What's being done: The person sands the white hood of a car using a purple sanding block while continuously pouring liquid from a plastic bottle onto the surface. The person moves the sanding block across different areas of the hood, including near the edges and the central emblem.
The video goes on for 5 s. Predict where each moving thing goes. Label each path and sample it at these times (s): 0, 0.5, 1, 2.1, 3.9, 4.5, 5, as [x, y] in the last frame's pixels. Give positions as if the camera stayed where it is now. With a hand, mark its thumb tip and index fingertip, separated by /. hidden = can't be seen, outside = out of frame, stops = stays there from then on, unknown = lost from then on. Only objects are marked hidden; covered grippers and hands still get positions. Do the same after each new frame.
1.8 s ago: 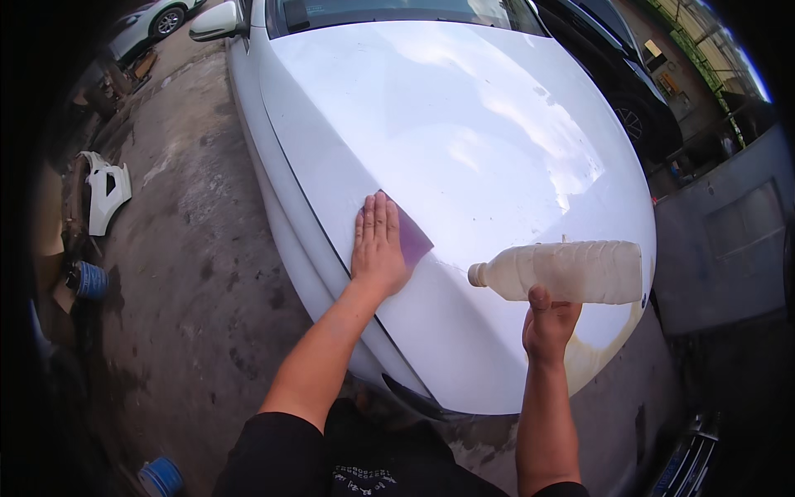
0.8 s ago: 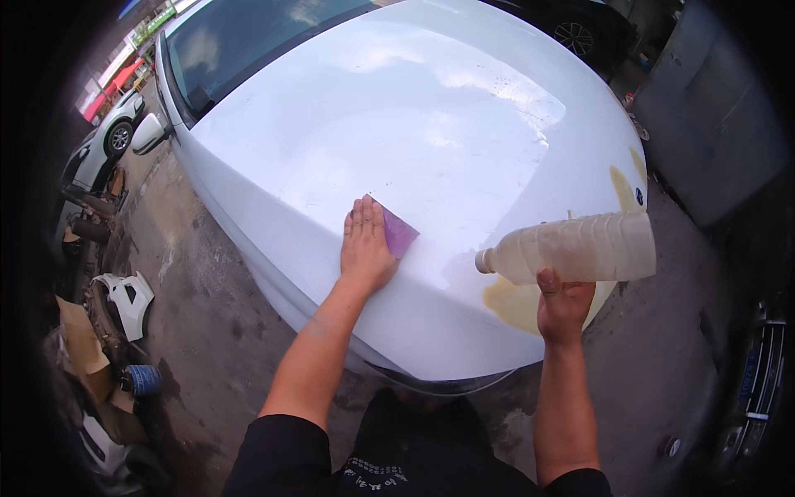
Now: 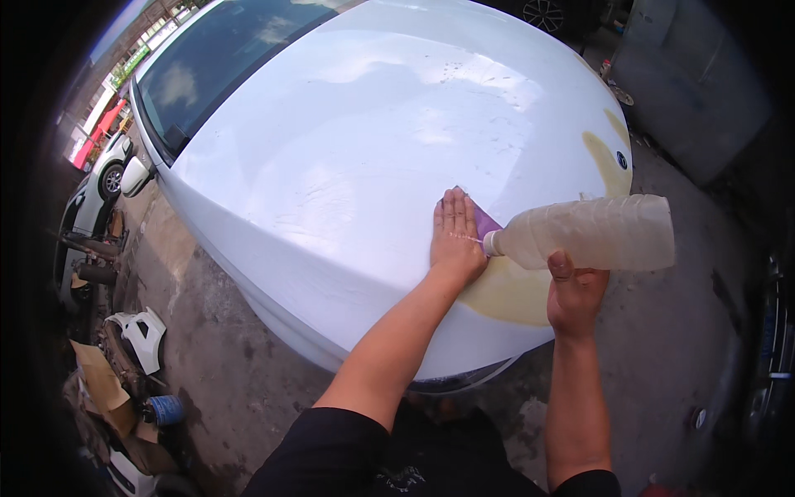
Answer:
purple sanding pad: [482, 224] [508, 211] [520, 209] [564, 199] [577, 227] [544, 206] [495, 226]
translucent plastic bottle: [586, 235] [626, 264] [649, 286] [671, 292] [689, 209] [686, 203] [669, 197]
left hand: [483, 236]/[461, 198] [510, 222]/[489, 180] [522, 221]/[506, 178] [566, 212]/[553, 167] [578, 237]/[571, 196] [554, 212]/[533, 178] [510, 228]/[471, 200]
right hand: [555, 257]/[582, 214] [600, 278]/[618, 244] [628, 294]/[640, 268] [648, 294]/[660, 275] [676, 217]/[677, 200] [673, 213]/[675, 195] [659, 210]/[659, 179]

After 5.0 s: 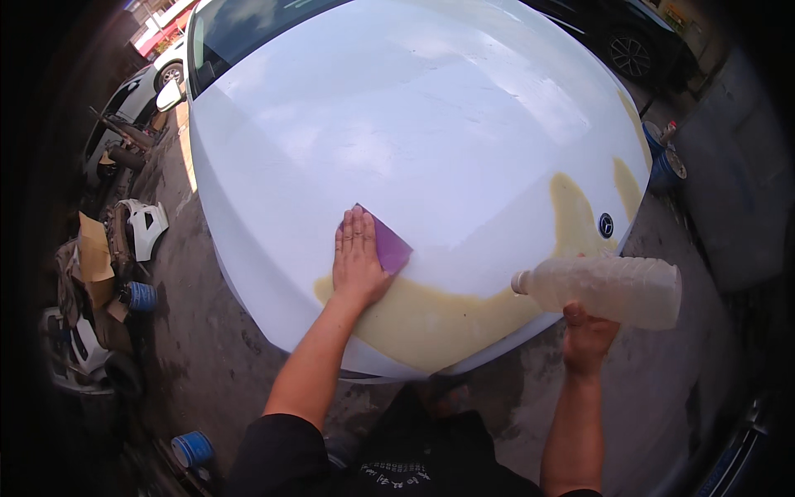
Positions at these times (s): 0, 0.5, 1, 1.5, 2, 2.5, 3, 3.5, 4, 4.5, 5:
purple sanding pad: [385, 244] [357, 258] [325, 250] [314, 254] [289, 230] [311, 232] [326, 225] [461, 218] [540, 196] [379, 177] [344, 172]
translucent plastic bottle: [602, 290] [564, 258] [551, 238] [494, 222] [486, 223] [484, 230] [555, 225] [641, 173] [659, 146] [636, 143] [627, 144]
left hand: [404, 251]/[367, 210] [374, 264]/[331, 230] [346, 251]/[303, 225] [333, 260]/[291, 236] [314, 233]/[272, 218] [336, 234]/[293, 214] [352, 228]/[310, 203] [467, 222]/[426, 191] [558, 204]/[511, 166] [404, 164]/[355, 179] [337, 159]/[305, 172]
right hand: [568, 302]/[604, 259] [525, 279]/[568, 224] [505, 262]/[551, 202] [451, 258]/[498, 184] [441, 262]/[489, 182] [437, 263]/[485, 187] [509, 252]/[555, 194] [622, 196]/[630, 151] [651, 164]/[643, 130] [626, 162]/[624, 130] [618, 162]/[618, 127]

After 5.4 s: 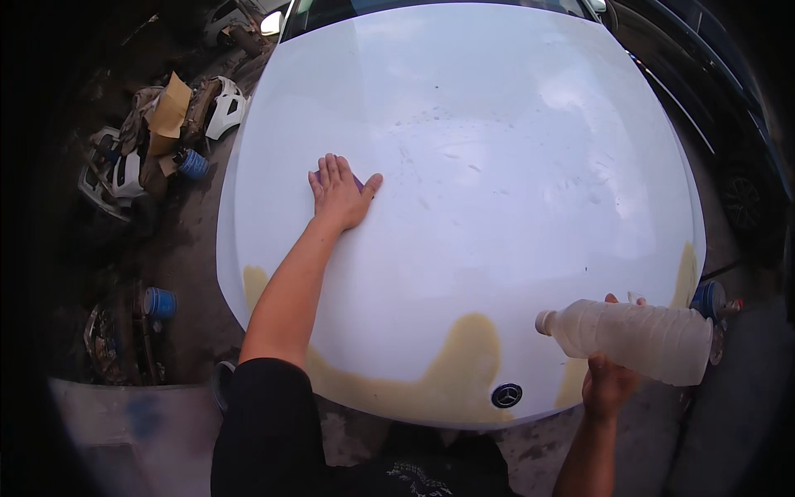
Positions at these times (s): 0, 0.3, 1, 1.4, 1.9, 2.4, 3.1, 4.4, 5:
purple sanding pad: [353, 184] [408, 292] [310, 240] [433, 245] [375, 222] [354, 215] [299, 229] [349, 179] [375, 189]
translucent plastic bottle: [630, 337] [644, 316] [609, 247] [543, 204] [493, 209] [463, 210] [427, 205] [581, 262] [659, 313]
left hand: [381, 180]/[339, 160] [424, 292]/[387, 250] [337, 226]/[298, 213] [451, 252]/[411, 207] [393, 223]/[355, 189] [375, 216]/[338, 186] [314, 218]/[280, 205] [371, 175]/[334, 157] [404, 183]/[361, 163]
right hand: [593, 354]/[648, 306] [614, 340]/[653, 283] [564, 268]/[615, 204] [490, 234]/[554, 163] [449, 240]/[517, 172] [419, 240]/[488, 171] [370, 243]/[440, 161] [534, 281]/[609, 223] [620, 323]/[673, 282]

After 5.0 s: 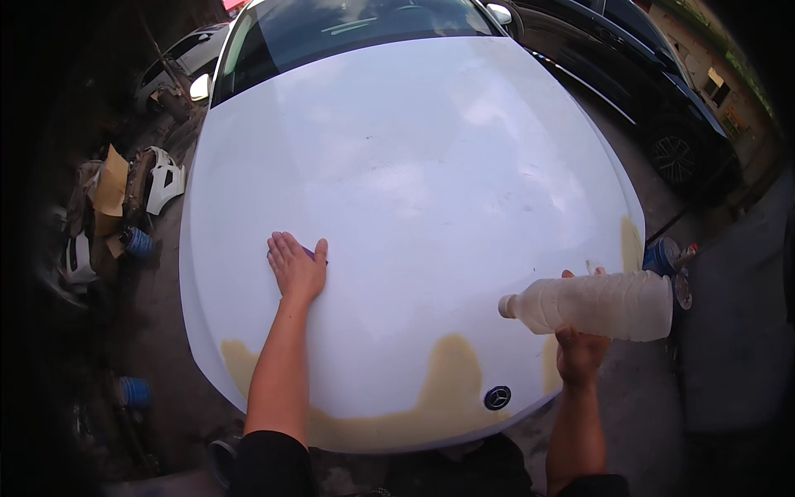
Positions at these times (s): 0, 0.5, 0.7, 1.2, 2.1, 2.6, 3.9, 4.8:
purple sanding pad: [307, 255] [463, 294] [369, 286] [437, 285] [517, 289] [552, 252] [549, 218] [493, 193]
translucent plastic bottle: [593, 306] [636, 292] [635, 295] [648, 303] [672, 261] [666, 226] [659, 200] [667, 208]
left hand: [332, 243]/[290, 232] [480, 295]/[442, 259] [405, 279]/[353, 266] [466, 279]/[418, 255] [539, 283]/[504, 260] [561, 248]/[529, 221] [558, 223]/[540, 190] [511, 186]/[471, 171]
right hand: [555, 327]/[602, 272] [605, 319]/[634, 268] [609, 321]/[633, 268] [625, 328]/[642, 276] [659, 287]/[662, 241] [652, 250]/[656, 203] [655, 218]/[642, 179] [659, 221]/[657, 191]

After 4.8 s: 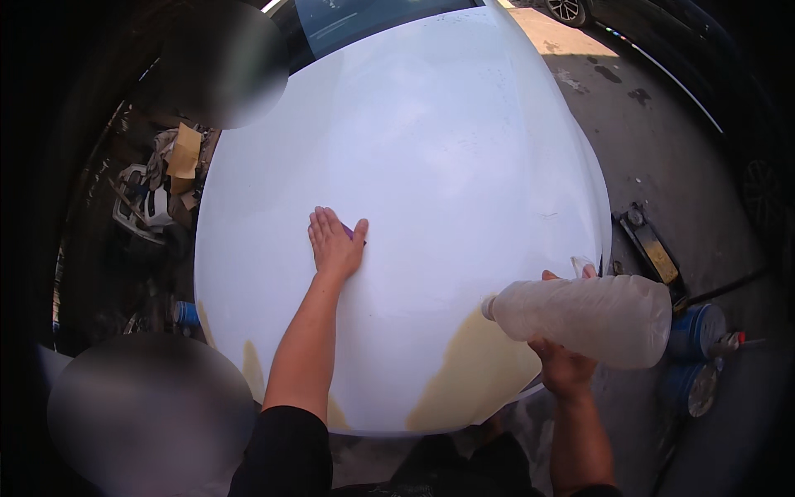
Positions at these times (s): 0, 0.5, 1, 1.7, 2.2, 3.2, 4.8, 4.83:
purple sanding pad: [347, 232] [361, 248] [519, 263] [559, 231] [554, 348] [352, 476] [455, 429] [456, 423]
translucent plastic bottle: [583, 317] [614, 322] [653, 345] [677, 380] [685, 402] [373, 459] [438, 435] [436, 434]
left hand: [372, 223]/[331, 208] [391, 240]/[349, 218] [545, 282]/[529, 231] [588, 266]/[577, 215] [564, 363]/[577, 326] [345, 481]/[344, 471] [461, 430]/[442, 429] [466, 424]/[444, 422]
right hand: [522, 340]/[592, 270] [557, 343]/[620, 280] [606, 357]/[666, 309] [640, 385]/[687, 353] [649, 415]/[694, 373] [370, 478]/[375, 436] [438, 466]/[422, 399] [437, 466]/[421, 395]

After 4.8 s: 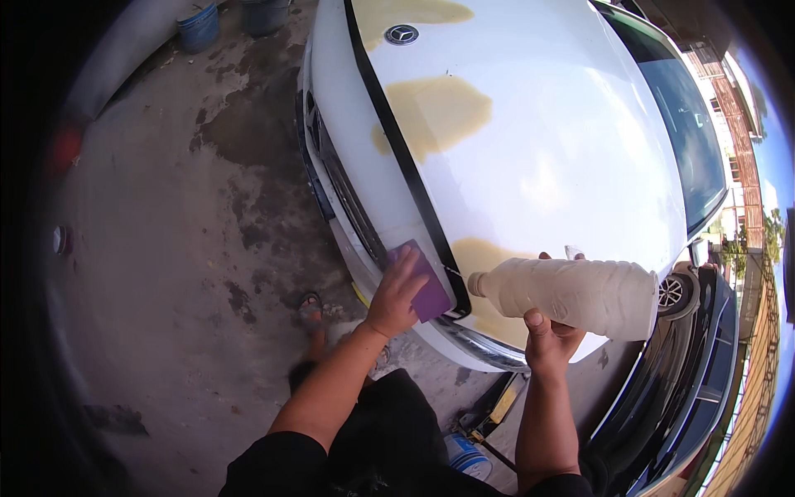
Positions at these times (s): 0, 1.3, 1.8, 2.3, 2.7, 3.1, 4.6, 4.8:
purple sanding pad: [421, 285] [442, 290] [445, 293] [430, 233] [434, 243] [427, 227] [426, 245] [426, 245]
translucent plastic bottle: [570, 296] [550, 241] [544, 286] [540, 283] [542, 279] [535, 282] [529, 243] [531, 243]
left hand: [418, 296]/[423, 271] [448, 301]/[438, 260] [445, 300]/[443, 263] [440, 264]/[431, 222] [439, 266]/[430, 223] [431, 252]/[419, 207] [444, 257]/[396, 233] [441, 250]/[390, 230]
right hand: [529, 315]/[579, 262] [533, 269]/[559, 207] [492, 316]/[527, 242] [500, 309]/[549, 237] [504, 309]/[559, 238] [496, 313]/[555, 241] [502, 274]/[540, 208] [504, 276]/[543, 209]

